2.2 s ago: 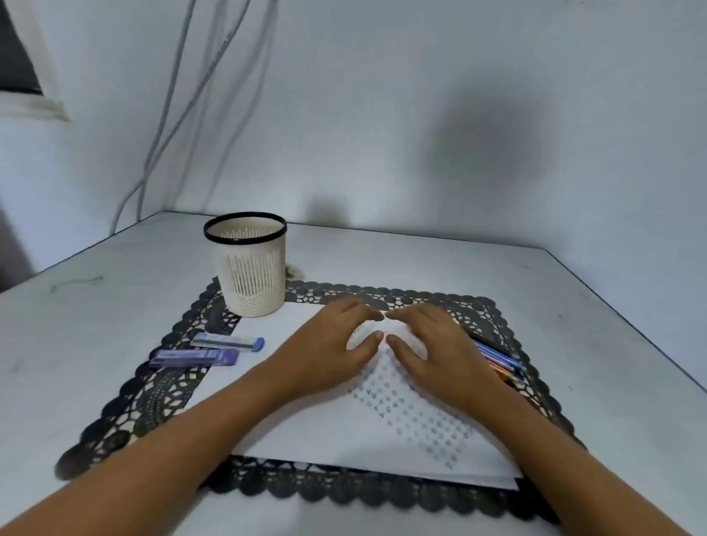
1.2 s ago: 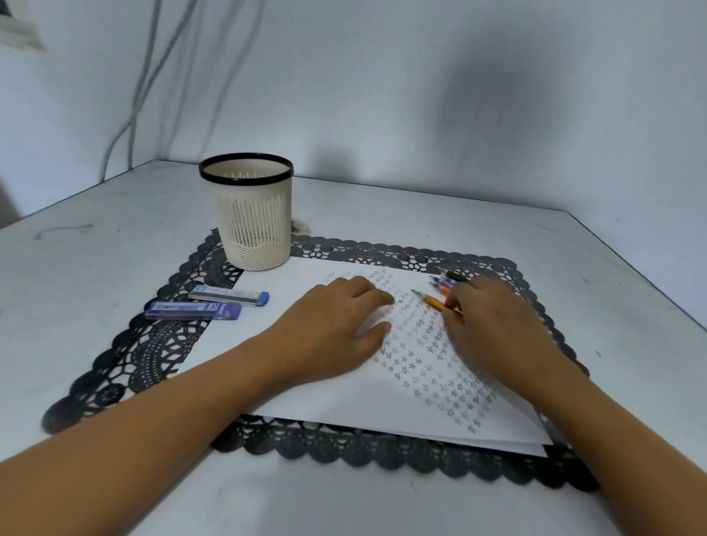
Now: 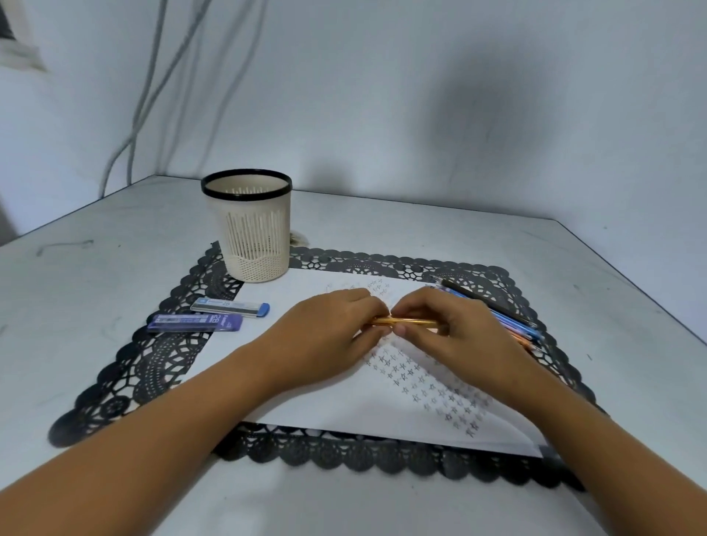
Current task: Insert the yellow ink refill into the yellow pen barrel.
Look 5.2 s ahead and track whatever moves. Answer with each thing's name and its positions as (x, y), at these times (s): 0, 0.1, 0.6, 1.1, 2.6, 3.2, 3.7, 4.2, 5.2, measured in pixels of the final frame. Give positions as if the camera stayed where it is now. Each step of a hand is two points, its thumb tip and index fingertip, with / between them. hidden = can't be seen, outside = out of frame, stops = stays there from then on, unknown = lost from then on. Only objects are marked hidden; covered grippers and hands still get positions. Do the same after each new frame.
yellow mechanical pencil: (400, 322) (391, 317) (371, 298) (371, 297) (368, 335) stops
small gray pencil end cap: hidden hidden (422, 291) (431, 288) (417, 320) (417, 320) (417, 320) hidden hidden
clear lead case with blue cap: (231, 307) (231, 307) (231, 307) (231, 307) (231, 307) (226, 307) (242, 308) (338, 288) (359, 313)
left hand: (393, 323)/(391, 314) (387, 318)/(384, 314) (373, 302)/(371, 297) (377, 302)/(377, 293) (368, 287)/(369, 275) (233, 315)/(236, 295) (268, 309)/(273, 297) (367, 292)/(367, 271) (375, 312)/(380, 295)
right hand: (387, 327)/(385, 312) (391, 321)/(392, 302) (422, 295)/(414, 286) (439, 281)/(431, 284) (424, 306)/(419, 298) (421, 304)/(418, 296) (421, 303)/(418, 296) (398, 292)/(388, 287) (395, 313)/(375, 316)

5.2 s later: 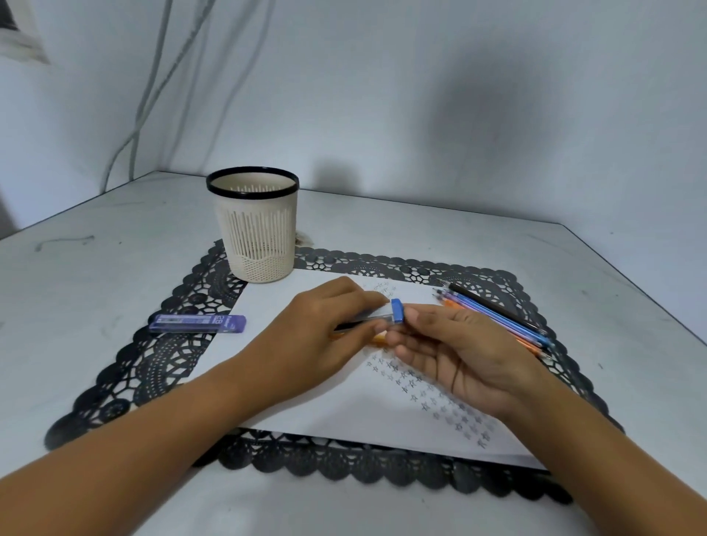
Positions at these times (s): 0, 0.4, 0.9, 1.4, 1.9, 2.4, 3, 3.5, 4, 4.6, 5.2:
clear lead case with blue cap: (367, 317) (366, 317) (363, 314) (366, 323) (365, 322) (371, 321) (367, 315) (367, 311) (362, 323) (359, 320) (349, 312)
thin pencil lead: hidden hidden hidden hidden hidden hidden hidden hidden (397, 323) (404, 318) (432, 311)
left hand: (385, 317)/(389, 299) (383, 327)/(387, 297) (367, 318)/(376, 299) (372, 324)/(381, 305) (372, 326)/(379, 307) (371, 322)/(383, 302) (365, 319)/(384, 300) (361, 314)/(386, 297) (374, 326)/(376, 306) (370, 328)/(370, 306) (367, 321)/(361, 297)
right hand: (405, 319)/(385, 321) (405, 314)/(388, 326) (387, 335)/(376, 346) (392, 329)/(385, 341) (394, 327)/(390, 342) (393, 330)/(379, 344) (392, 337)/(381, 346) (390, 335)/(381, 343) (401, 321)/(395, 333) (423, 304)/(416, 319) (451, 298)/(444, 317)

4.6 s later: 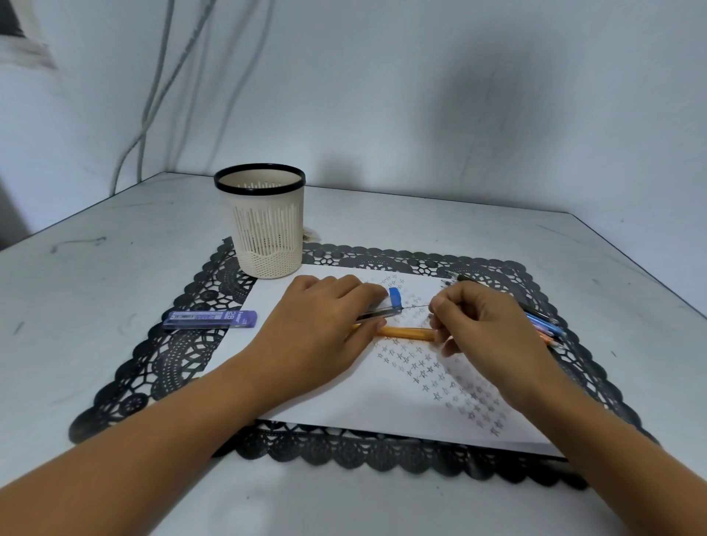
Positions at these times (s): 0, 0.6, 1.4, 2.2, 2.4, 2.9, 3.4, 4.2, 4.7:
clear lead case with blue cap: (369, 312) (359, 305) (366, 312) (397, 314) (405, 322) (405, 321) (385, 296) (234, 301) hidden
thin pencil lead: (415, 307) (442, 301) (416, 323) stops
left hand: (380, 319)/(380, 299) (377, 313)/(371, 289) (390, 318)/(384, 295) (400, 314)/(416, 313) (410, 322)/(428, 319) (410, 321)/(423, 313) (390, 304)/(396, 283) (245, 299)/(254, 290) (298, 287)/(310, 279)
right hand: (433, 295)/(426, 310) (461, 289)/(454, 308) (442, 289)/(442, 299) (426, 289)/(399, 277) (427, 281)/(387, 272) (439, 290)/(399, 275) (428, 298)/(407, 276) (443, 295)/(435, 288) (441, 300)/(433, 294)

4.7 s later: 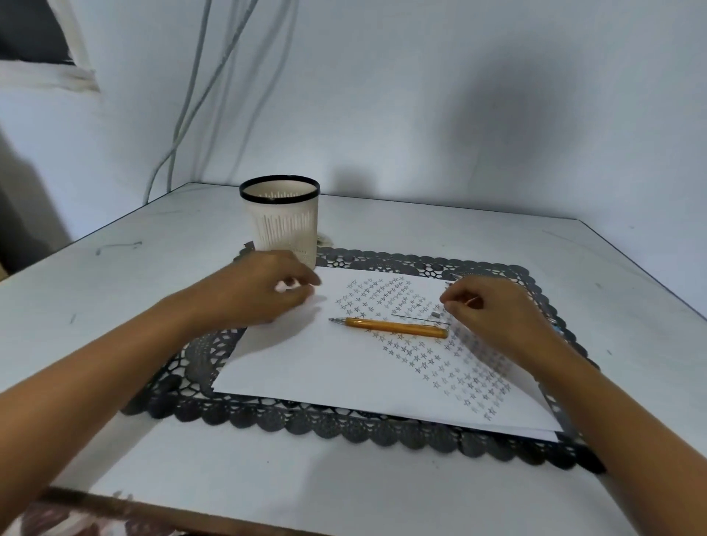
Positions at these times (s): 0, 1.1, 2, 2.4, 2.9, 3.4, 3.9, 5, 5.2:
yellow mechanical pencil: (390, 327) (394, 309) (394, 302) stops
thin pencil lead: (420, 319) hidden (470, 251) (469, 250) (464, 251) (464, 253) (467, 258) hidden hidden
left hand: (313, 285)/(323, 279) (382, 312)/(391, 313) stops
right hand: (444, 300)/(436, 294) (439, 313)/(439, 319) (448, 273)/(446, 272) (454, 273)/(443, 269) (447, 278)/(438, 271) (442, 277)/(435, 272) (441, 277)/(434, 269) (449, 287)/(440, 282) (431, 310)/(425, 303)

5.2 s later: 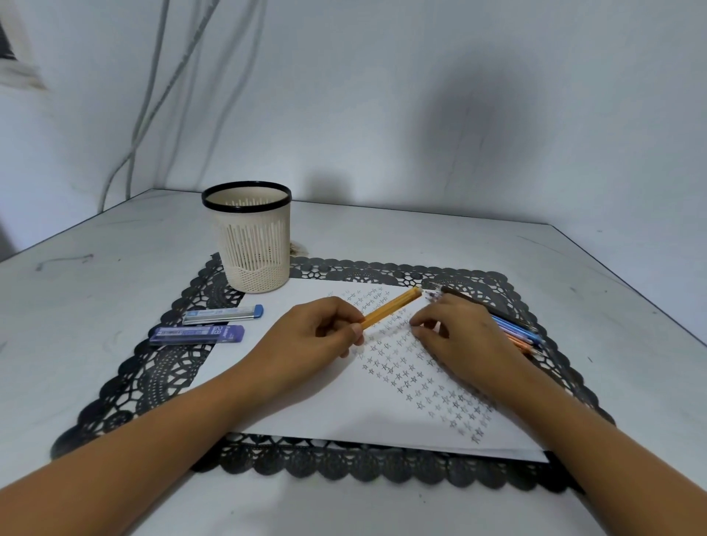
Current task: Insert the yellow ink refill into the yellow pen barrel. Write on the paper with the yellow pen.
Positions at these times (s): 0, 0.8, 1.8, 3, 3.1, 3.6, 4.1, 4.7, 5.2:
yellow mechanical pencil: (373, 316) (374, 318) (381, 313) (498, 316) (498, 316) (498, 319) (473, 245) (358, 238) (351, 249)
small gray pencil end cap: (414, 325) (422, 291) (429, 284) (550, 267) (551, 266) (549, 269) (534, 244) (391, 211) (376, 210)
left hand: (360, 325)/(369, 324) (360, 327)/(371, 326) (369, 323)/(375, 322) (381, 374)/(387, 334) (381, 374)/(387, 336) (380, 373)/(388, 336) (379, 375)/(387, 331) (386, 388)/(397, 340) (385, 391)/(398, 341)
right hand: (411, 322)/(405, 315) (421, 291)/(414, 286) (415, 298)/(393, 293) (544, 255)/(520, 301) (546, 251)/(519, 300) (546, 255)/(522, 301) (498, 219)/(463, 231) (334, 240)/(330, 247) (324, 272)/(325, 267)

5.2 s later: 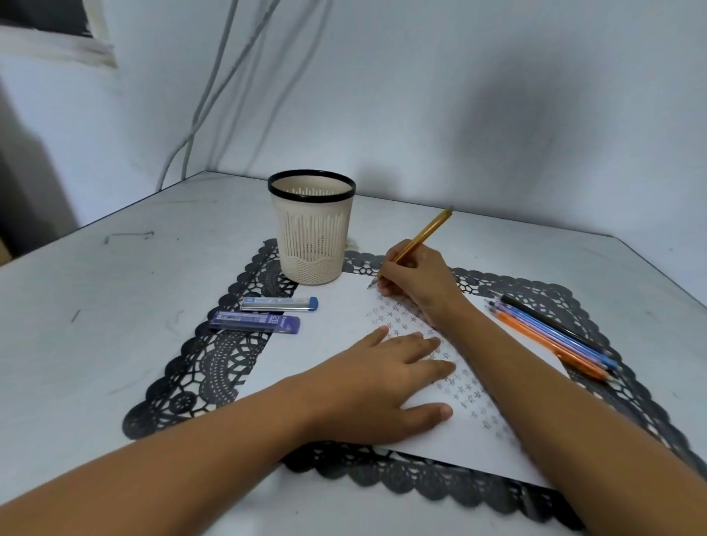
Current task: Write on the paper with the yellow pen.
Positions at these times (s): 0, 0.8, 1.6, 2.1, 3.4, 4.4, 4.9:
yellow mechanical pencil: (411, 248) (408, 250) (415, 246) (417, 243) (471, 171) (480, 298) (477, 300)
small gray pencil end cap: (450, 210) (447, 212) (455, 211) (452, 202) (529, 102) (522, 241) (520, 245)
left hand: (449, 404)/(460, 351) (450, 403)/(459, 353) (450, 403)/(459, 352) (449, 404)/(460, 353) (450, 400)/(462, 353) (443, 364)/(458, 330) (441, 356)/(452, 327)
right hand: (380, 270)/(381, 264) (379, 275)/(378, 271) (384, 267)/(387, 264) (386, 264)/(390, 263) (440, 165)/(419, 167) (515, 234)/(507, 271) (510, 239)/(506, 272)

